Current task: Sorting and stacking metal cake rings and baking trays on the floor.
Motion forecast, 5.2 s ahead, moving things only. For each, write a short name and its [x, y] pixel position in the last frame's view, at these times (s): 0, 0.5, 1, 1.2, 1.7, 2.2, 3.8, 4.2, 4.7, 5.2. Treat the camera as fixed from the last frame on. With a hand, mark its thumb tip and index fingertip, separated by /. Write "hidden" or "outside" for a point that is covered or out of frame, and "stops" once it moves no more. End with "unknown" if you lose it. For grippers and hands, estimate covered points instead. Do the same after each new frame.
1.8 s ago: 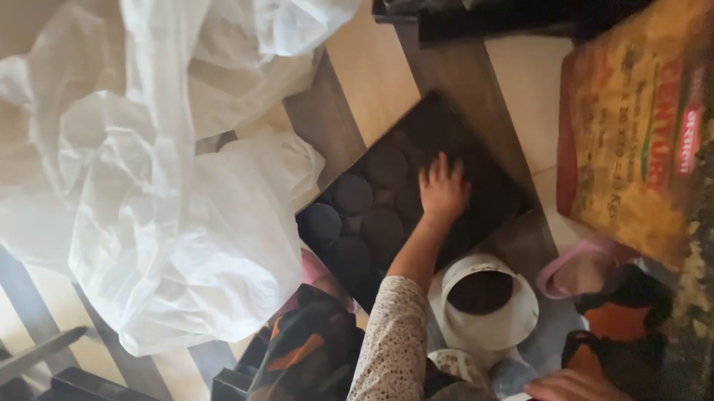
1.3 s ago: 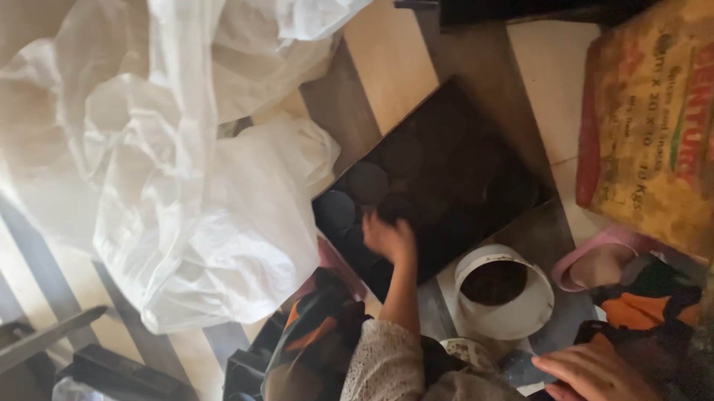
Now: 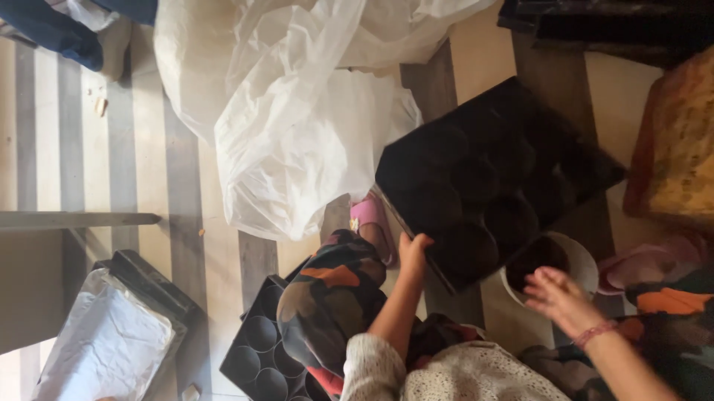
black baking tray filled with cake rings: [496, 184] [450, 237] [321, 286] [280, 346] [293, 342] hidden [286, 305] [286, 305] [286, 305] hidden
black baking tray filled with cake rings: outside outside outside outside outside outside [234, 353] [286, 386] [290, 377] [290, 377]
left hand: [427, 240]/[422, 235] [478, 301]/[446, 278] outside/[321, 388] outside [313, 396]/[313, 384] unknown

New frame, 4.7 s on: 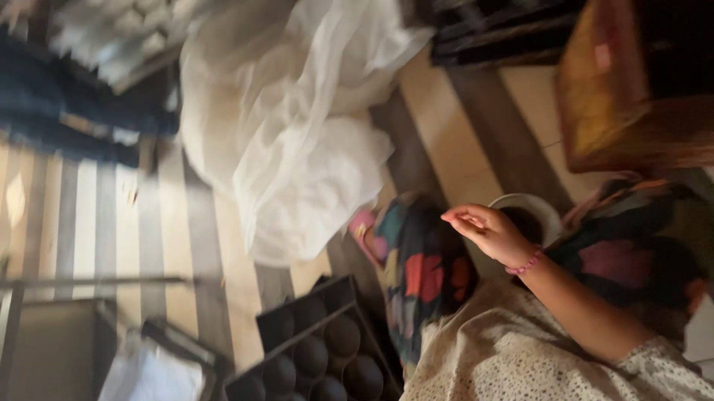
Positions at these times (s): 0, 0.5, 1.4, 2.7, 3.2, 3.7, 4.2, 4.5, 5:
empty black baking tray: outside outside outside outside [473, 83] [455, 132] [475, 143] [471, 147] [483, 153]
small white bucket of dark grease: [527, 221] [527, 221] [527, 221] [527, 221] [527, 221] [527, 221] [527, 221] [527, 221] [554, 251]
right hand: [455, 223]/[448, 220] [571, 173]/[578, 174] [613, 89]/[616, 89] unknown

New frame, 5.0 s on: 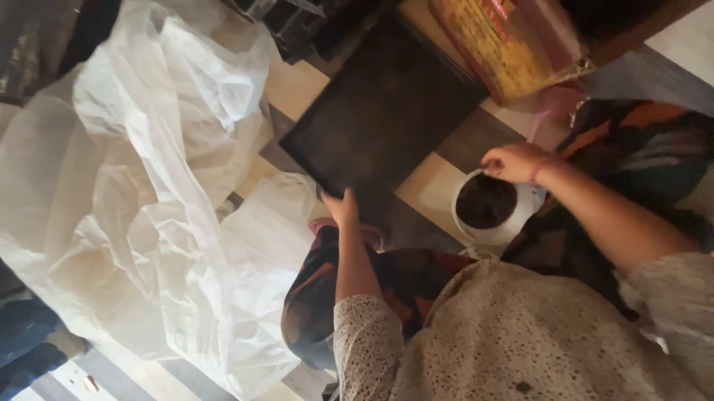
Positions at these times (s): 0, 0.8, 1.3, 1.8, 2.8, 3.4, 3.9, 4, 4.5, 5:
empty black baking tray: [382, 117] [395, 68] [397, 38] [379, 109] stops
small white bucket of dark grease: [493, 206] [464, 149] [457, 174] stops
left hand: [348, 188]/[323, 186] [370, 190]/[353, 174] [381, 190]/[369, 175] [387, 182]/[380, 173] [377, 165]/[371, 146] [370, 201]/[379, 202] [377, 228]/[385, 230] [378, 218]/[386, 221] [362, 178]/[378, 166] [361, 164]/[365, 154]
right hand: [485, 175]/[484, 164] [453, 151]/[451, 134] [450, 148]/[451, 124] [454, 176]/[456, 177] [387, 176]/[374, 160] [417, 185]/[409, 192] [457, 210]/[457, 204] [453, 211]/[454, 210] [392, 216]/[385, 204] [394, 171]/[371, 175]

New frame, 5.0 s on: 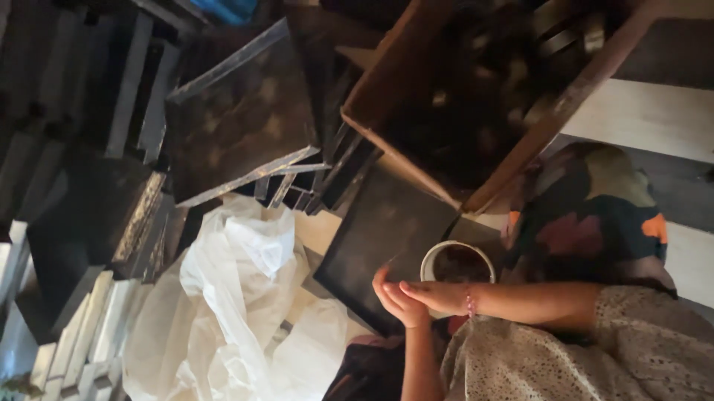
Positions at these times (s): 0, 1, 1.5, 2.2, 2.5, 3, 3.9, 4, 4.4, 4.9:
bunch of metal cake rings: hidden [506, 15] [509, 54] [538, 44] [537, 43] [512, 52] [513, 60] [510, 68] [457, 123] [434, 217]
right hand: [403, 285]/[392, 288] [486, 35]/[501, 28] [478, 75]/[497, 67] [502, 39]/[518, 17] [487, 56]/outside [490, 46]/[495, 23] [493, 102]/[508, 95] [481, 112]/[490, 104] [459, 143]/[447, 131] [438, 221]/[436, 224]

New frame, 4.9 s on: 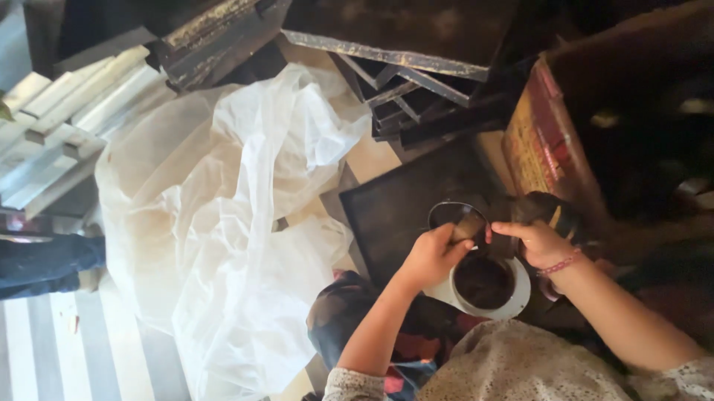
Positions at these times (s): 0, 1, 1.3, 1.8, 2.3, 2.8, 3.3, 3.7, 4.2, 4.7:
bunch of metal cake rings: [502, 221] [465, 211] [464, 209] [451, 202] [450, 205] [465, 211] [462, 218] [458, 206] [453, 204] [455, 194]
left hand: [471, 246]/[454, 245] [395, 207]/[443, 205] [386, 202]/[438, 198] [391, 208]/[435, 198] [383, 216]/[434, 204] [396, 207]/[425, 201] [409, 209]/[441, 214] [420, 220]/[439, 216] [424, 218]/[435, 202] [462, 224]/[447, 194]
right hand: [499, 226]/[492, 228] [525, 179]/[500, 203] [532, 164]/[468, 182] [525, 187]/[472, 186] [510, 187]/[463, 190] [504, 224]/[487, 208] [509, 198]/[482, 198] [501, 206]/[461, 192] [495, 192]/[463, 198] [455, 191]/[446, 190]

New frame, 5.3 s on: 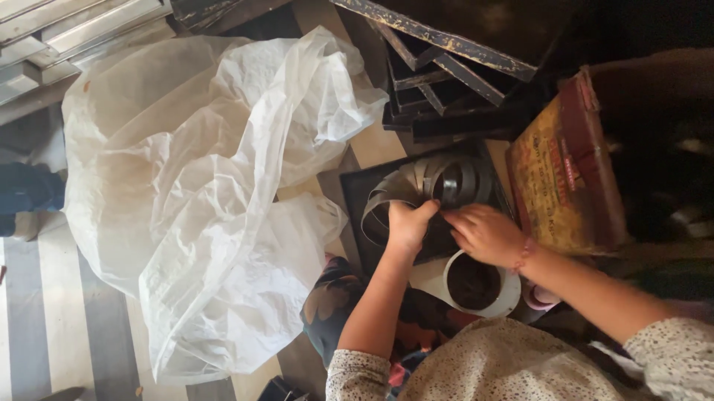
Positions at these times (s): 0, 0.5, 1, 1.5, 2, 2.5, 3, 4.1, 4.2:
bunch of metal cake rings: [424, 189] [411, 198] [408, 198] [404, 195] [400, 195] [412, 187] [403, 193] [407, 193] [403, 197]
left hand: [436, 202]/[427, 183] [432, 203]/[419, 185] [432, 206]/[416, 190] [426, 201]/[409, 186] [426, 200]/[408, 192] [431, 192]/[416, 183] [420, 196]/[405, 187] [425, 201]/[412, 200] [424, 203]/[414, 209]
right hand: [455, 226]/[450, 212] [454, 226]/[444, 217] [458, 226]/[451, 221] [458, 223]/[443, 213] [452, 224]/[438, 217] [438, 214]/[443, 211] [451, 218]/[441, 211] [452, 224]/[443, 216] [456, 217]/[444, 209]

